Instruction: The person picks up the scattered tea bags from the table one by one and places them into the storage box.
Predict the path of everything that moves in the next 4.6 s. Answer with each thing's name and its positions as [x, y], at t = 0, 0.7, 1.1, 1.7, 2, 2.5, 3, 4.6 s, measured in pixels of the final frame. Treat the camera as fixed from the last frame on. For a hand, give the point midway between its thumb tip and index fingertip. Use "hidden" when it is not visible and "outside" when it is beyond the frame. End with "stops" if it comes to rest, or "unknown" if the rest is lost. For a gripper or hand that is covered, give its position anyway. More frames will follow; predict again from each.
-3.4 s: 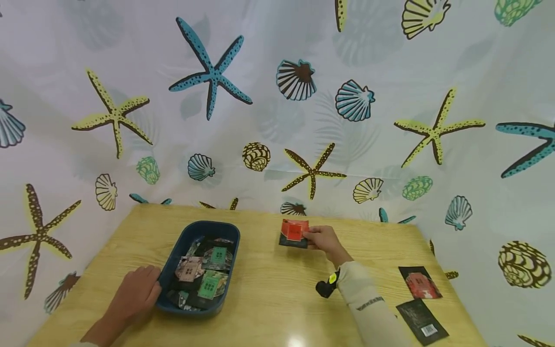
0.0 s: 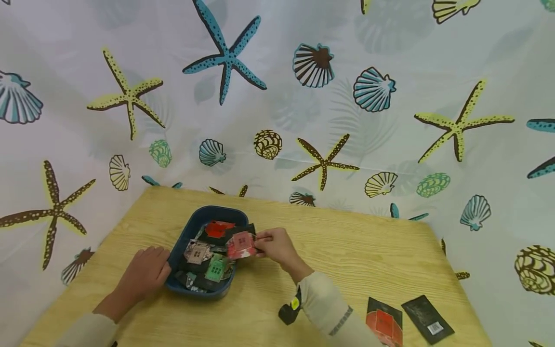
pink and black tea bag: [241, 242] [205, 276] stops
red and black tea bag: [384, 321] [384, 321] [385, 322] [386, 324] [376, 317] [333, 290] [243, 256] [219, 255]
right hand: [258, 238] [245, 240] [324, 246] [393, 308] [377, 313] [341, 280] [258, 254] [420, 299]

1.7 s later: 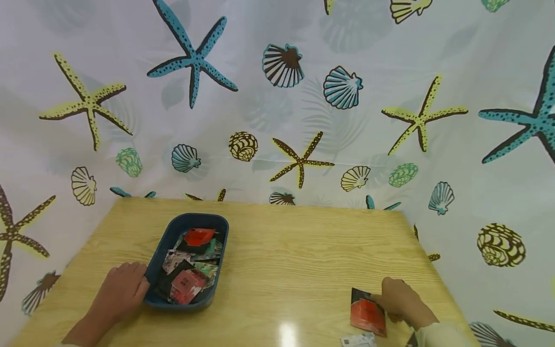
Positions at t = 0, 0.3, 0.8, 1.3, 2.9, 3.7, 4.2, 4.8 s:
red and black tea bag: [368, 312] [358, 307] [316, 285] [223, 262] [198, 263] stops
black tea bag with barcode: [407, 302] [407, 302] [407, 302] [407, 302] [404, 302] [340, 277] [298, 261] [188, 262]
right hand: [373, 296] [359, 303] [323, 274] [240, 258] [398, 285] unknown

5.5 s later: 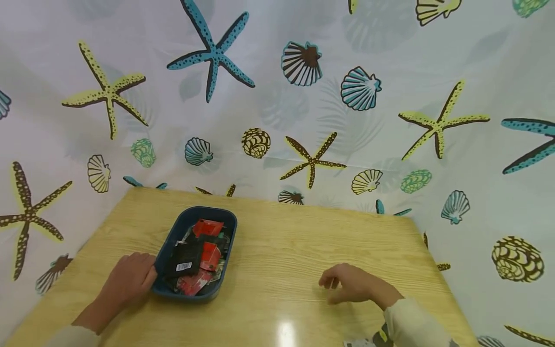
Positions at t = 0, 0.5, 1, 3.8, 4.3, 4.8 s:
white and black tea bag: [358, 343] [358, 343] [335, 316] [207, 231] stops
pink and black tea bag: hidden hidden hidden [369, 346] [284, 278] [235, 268]
right hand: [322, 287] [351, 337] [330, 293] [373, 327] [298, 265] [254, 252]

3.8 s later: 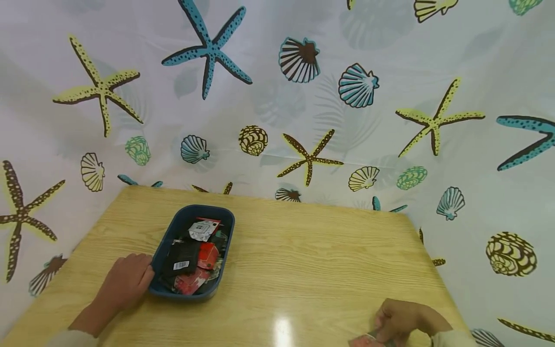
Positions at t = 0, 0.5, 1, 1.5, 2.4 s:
pink and black tea bag: [367, 341] [282, 275] [233, 266] [213, 262] hidden
right hand: [370, 323] [296, 263] [252, 250] [233, 248] unknown

